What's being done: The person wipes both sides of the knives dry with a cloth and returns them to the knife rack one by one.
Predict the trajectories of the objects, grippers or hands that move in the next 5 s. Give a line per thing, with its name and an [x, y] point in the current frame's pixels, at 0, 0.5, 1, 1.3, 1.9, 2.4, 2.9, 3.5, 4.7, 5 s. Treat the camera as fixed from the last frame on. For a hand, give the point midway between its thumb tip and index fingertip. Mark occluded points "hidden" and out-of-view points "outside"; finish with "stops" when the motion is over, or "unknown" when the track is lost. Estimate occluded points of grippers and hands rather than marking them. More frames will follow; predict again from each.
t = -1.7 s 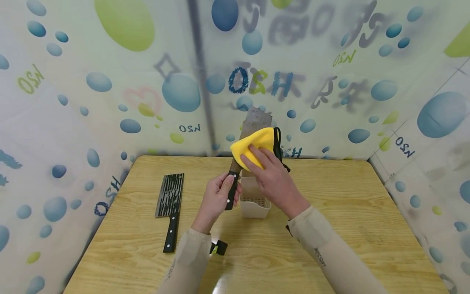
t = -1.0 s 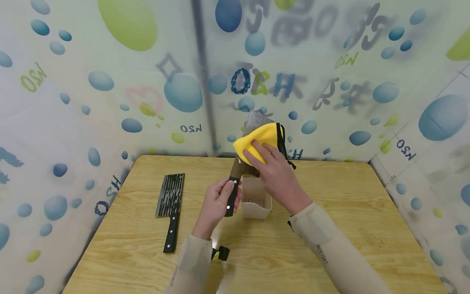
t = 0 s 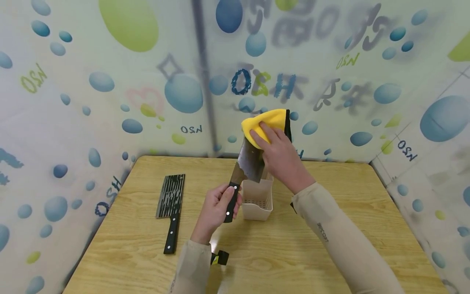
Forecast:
steel cleaver with black handle: [245, 164] [245, 165] [244, 164] [243, 164] [240, 162] [238, 160] [237, 160] [236, 159] [242, 163] [241, 163]
yellow cloth with black trim: [267, 128] [272, 127] [275, 131] [274, 134] [269, 141] [264, 148] [260, 155] [259, 159] [263, 148] [264, 146]
right hand: [254, 140] [258, 135] [261, 140] [259, 144] [255, 151] [250, 159] [248, 168] [246, 174] [251, 163] [252, 160]

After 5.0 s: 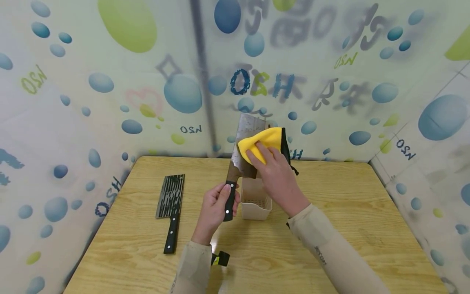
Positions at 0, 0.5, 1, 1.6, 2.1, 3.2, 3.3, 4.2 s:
yellow cloth with black trim: [263, 145] [265, 140] [267, 136] [271, 130] [272, 128] [259, 146] [258, 147] [251, 158]
right hand: [251, 160] [255, 154] [256, 148] [259, 141] [259, 139] [244, 161] [244, 164] [238, 177]

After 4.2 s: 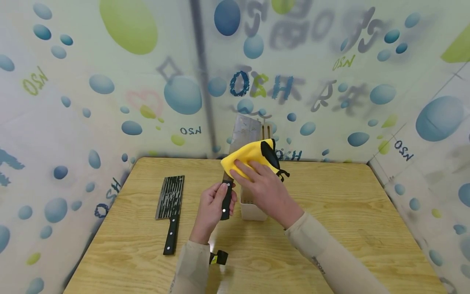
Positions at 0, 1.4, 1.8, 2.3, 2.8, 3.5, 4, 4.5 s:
steel cleaver with black handle: [236, 161] [242, 165] [242, 166] [243, 166] [244, 167] [244, 166] stops
yellow cloth with black trim: [250, 159] [257, 150] [260, 143] [262, 138] [265, 132] [268, 128] [263, 138] [260, 147]
left hand: [227, 185] [232, 188] [232, 189] [233, 190] [234, 191] [234, 192] [232, 189] [231, 188]
right hand: [237, 178] [244, 164] [247, 156] [248, 151] [252, 144] [255, 138] [248, 152] [246, 161]

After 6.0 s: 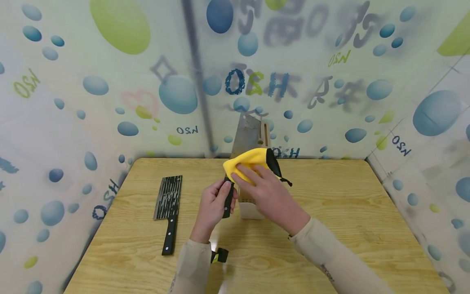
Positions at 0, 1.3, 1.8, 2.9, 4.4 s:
steel cleaver with black handle: [238, 160] [243, 162] [241, 159] [230, 147] [228, 143]
yellow cloth with black trim: [252, 166] [261, 146] [278, 144] [310, 155] [309, 194]
left hand: [229, 184] [234, 190] [229, 186] [216, 171] [214, 155]
right hand: [237, 181] [253, 160] [275, 152] [304, 159] [288, 194]

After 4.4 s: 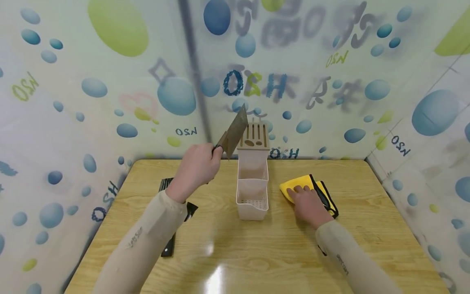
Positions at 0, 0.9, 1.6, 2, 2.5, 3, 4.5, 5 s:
steel cleaver with black handle: [226, 145] [225, 139] [226, 137] [227, 138] [227, 139] [230, 137] [233, 126] [235, 122]
left hand: [213, 157] [210, 146] [209, 141] [211, 142] [207, 149] [211, 152] [221, 118] [226, 110]
right hand: [287, 194] [269, 175] [260, 174] [258, 174] [257, 170] stops

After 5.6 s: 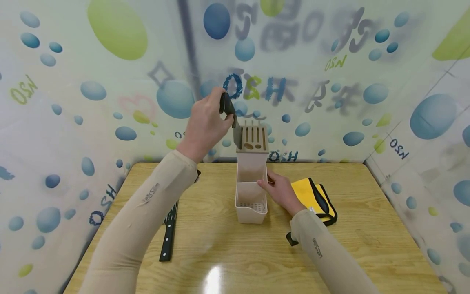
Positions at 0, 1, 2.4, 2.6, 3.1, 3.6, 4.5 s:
left hand: [225, 104] [234, 103] [239, 104] [239, 104] [237, 108] [238, 111] [237, 113]

